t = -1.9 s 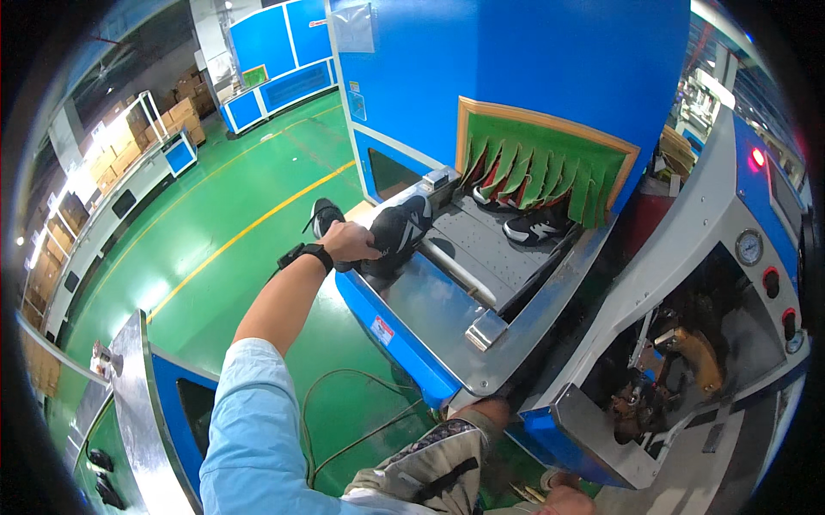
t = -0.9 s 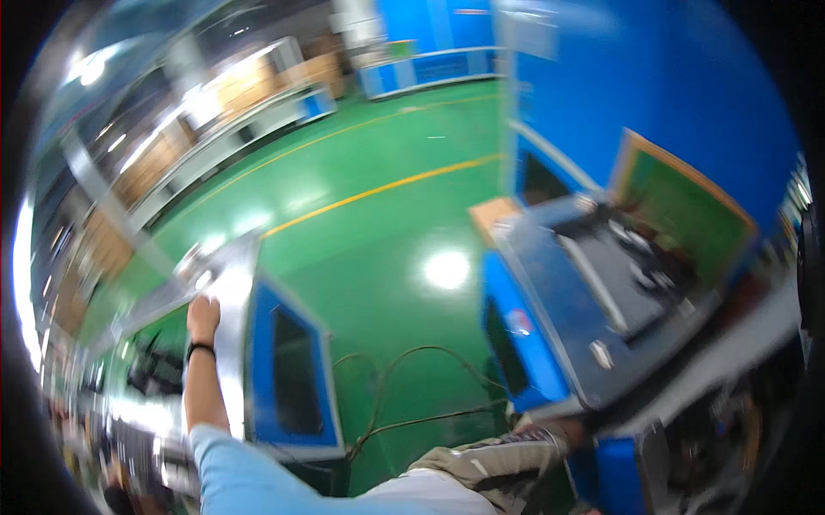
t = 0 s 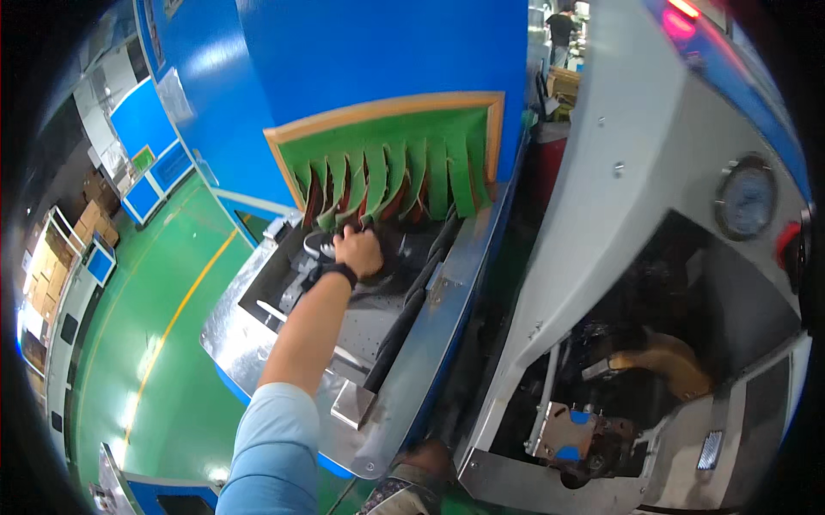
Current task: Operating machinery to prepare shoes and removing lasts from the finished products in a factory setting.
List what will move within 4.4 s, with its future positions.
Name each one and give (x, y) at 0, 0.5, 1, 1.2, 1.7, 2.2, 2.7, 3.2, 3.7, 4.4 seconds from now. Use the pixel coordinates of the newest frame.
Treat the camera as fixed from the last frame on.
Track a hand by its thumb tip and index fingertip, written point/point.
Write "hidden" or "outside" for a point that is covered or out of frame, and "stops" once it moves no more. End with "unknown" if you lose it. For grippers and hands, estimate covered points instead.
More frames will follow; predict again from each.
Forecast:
pair of black sneakers: (361, 251) (298, 353) (288, 358) (281, 360) outside hidden hidden hidden hidden hidden
left hand: (373, 251)/(366, 245) (268, 359)/(286, 358) (312, 390)/(296, 362) (293, 408)/(283, 388) outside (127, 487)/(130, 491) (349, 490)/(354, 485) (378, 512)/(381, 506) unknown
right hand: outside outside outside outside (523, 498)/(526, 494) outside unknown

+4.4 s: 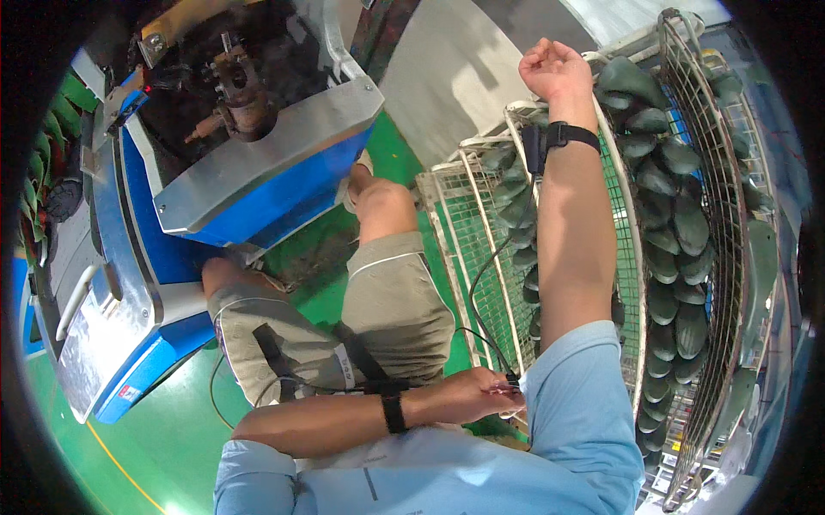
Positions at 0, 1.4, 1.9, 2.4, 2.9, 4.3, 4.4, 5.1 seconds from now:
black sneaker with silver stripe: (63, 198) (63, 198) (53, 226) (71, 327) (303, 309) (317, 314) (321, 309) (316, 31)
green shoe last: hidden hidden hidden (46, 304) (237, 298) (282, 312) (282, 302) (188, 39)
left hand: (519, 403)/(524, 392) (51, 264)/(61, 282) (78, 205)/(63, 242) (101, 431)/(103, 385) (320, 369)/(295, 302) (308, 333)/(306, 337) (309, 334)/(307, 337) (323, 319)/(324, 320)
right hand: (550, 46)/(541, 40) (363, 227)/(365, 220) (352, 208)/(360, 209) (287, 276)/(268, 196) (324, 357)/(346, 241) (327, 333)/(326, 256) (329, 327)/(327, 252) (273, 2)/outside

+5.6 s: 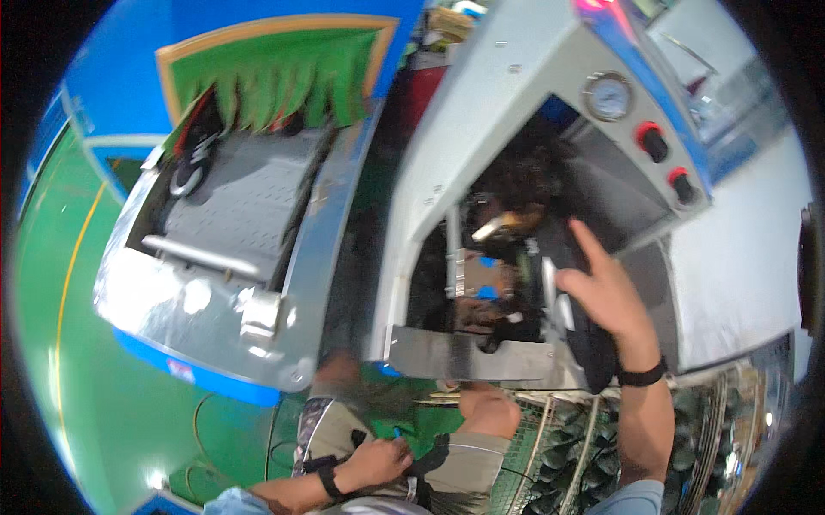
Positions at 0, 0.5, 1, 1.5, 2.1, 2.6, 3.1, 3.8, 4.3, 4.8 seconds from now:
black sneaker with silver stripe: (567, 303) (567, 294) (544, 446) (423, 478) (420, 467) (416, 466) (155, 355) (119, 278) stops
black sneaker with silver stripe: (193, 161) (193, 161) (193, 161) (193, 161) (193, 161) (193, 161) (193, 161) (197, 154) (191, 139) (322, 371)
green shoe last: (562, 324) (561, 326) (560, 329) (548, 341) (504, 481) outside hidden hidden hidden hidden
left hand: (413, 454)/(401, 452) (419, 440)/(410, 435) (453, 458)/(491, 431) (425, 481)/(400, 470) (392, 455)/(377, 452) (400, 451)/(377, 438) (98, 356)/(114, 344) (193, 188)/(175, 189) (208, 152)/(198, 159) (304, 431)/(311, 412)
right hand: (564, 280)/(580, 224) (570, 260)/(603, 211) (510, 478)/(555, 463) (580, 334)/(542, 314) (513, 507)/(496, 495) outside (508, 502)/(505, 500) (486, 409)/(490, 406) (476, 418)/(488, 415) (443, 472)/(442, 401)

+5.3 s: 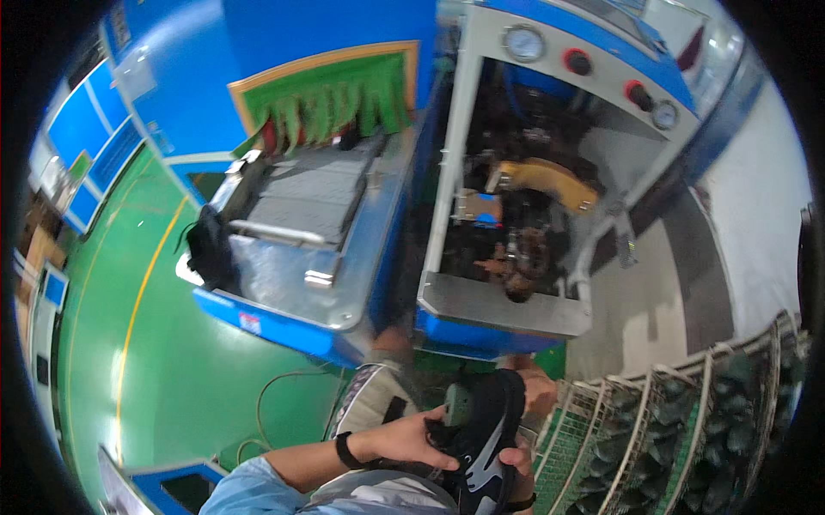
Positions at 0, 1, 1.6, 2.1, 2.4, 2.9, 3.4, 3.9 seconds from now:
black sneaker with silver stripe: (487, 438) (587, 265) (585, 243) (559, 275) (554, 274) (545, 285) (574, 318) (559, 367)
green shoe last: (456, 403) hidden hidden hidden hidden hidden hidden (567, 225)
left hand: (455, 465)/(461, 419) (504, 311)/(508, 326) (498, 335)/(505, 349) (601, 188)/(583, 161) (600, 190)/(583, 184) (612, 204)/(601, 187) (616, 216)/(603, 193) (581, 334)/(564, 289)
right hand: (505, 449)/(479, 414) (567, 225)/(584, 176) (565, 212)/(600, 160) (542, 239)/(600, 218) (550, 244)/(590, 229) (547, 241)/(590, 212) (544, 301)/(606, 255) (528, 395)/(588, 360)

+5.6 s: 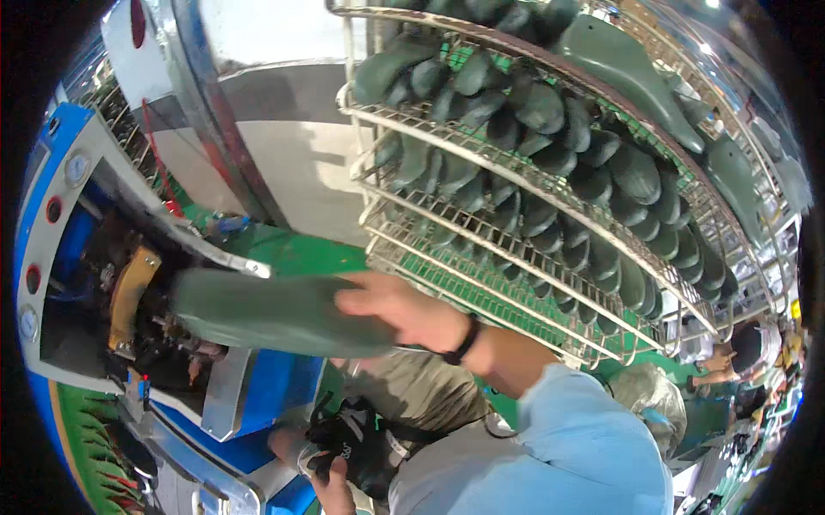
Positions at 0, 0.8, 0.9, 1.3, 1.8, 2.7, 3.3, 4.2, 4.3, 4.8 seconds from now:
black sneaker with silver stripe: (355, 447) (373, 415) (334, 451) outside outside hidden hidden hidden hidden hidden
black sneaker with silver stripe: (132, 457) (132, 457) (132, 457) (132, 457) (132, 457) (132, 457) (142, 467) (310, 412) (315, 415) (178, 301)
green shoe last: (284, 313) (605, 296) hidden hidden hidden hidden hidden hidden hidden hidden
left hand: (338, 459)/(328, 448) (352, 448)/(334, 446) (341, 476)/(327, 474) outside outside outside (159, 483)/(161, 491) (323, 428)/(324, 436) (327, 435)/(335, 443) (333, 426)/(340, 431)
right hand: (337, 302)/(311, 300) (580, 313)/(576, 314) (554, 317)/(559, 317) (426, 290)/(428, 293) (310, 360)/(325, 368) (329, 360)/(330, 361) (329, 377)/(326, 370) (331, 438)/(289, 364) (331, 415)/(292, 368) (156, 313)/(132, 248)

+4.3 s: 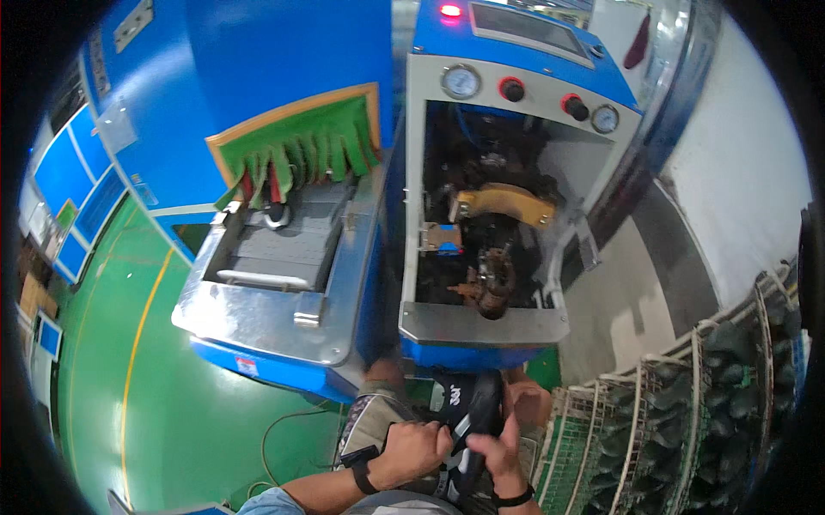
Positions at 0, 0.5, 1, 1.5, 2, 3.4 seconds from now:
black sneaker with silver stripe: (470, 418) (555, 280) (548, 238) (525, 364) (509, 399) (546, 266)
green shoe last: hidden (514, 256) (501, 223) (487, 345) (483, 365) hidden
left hand: (447, 429)/(433, 434) (442, 425)/(433, 429) (437, 442)/(433, 445) (459, 373)/(452, 372) (472, 399)/(467, 390) (464, 438)/(464, 439)
right hand: (478, 434)/(500, 383) (561, 275)/(581, 217) (527, 210)/(547, 178) (545, 358)/(539, 316) (531, 400)/(525, 361) (522, 225)/(552, 165)

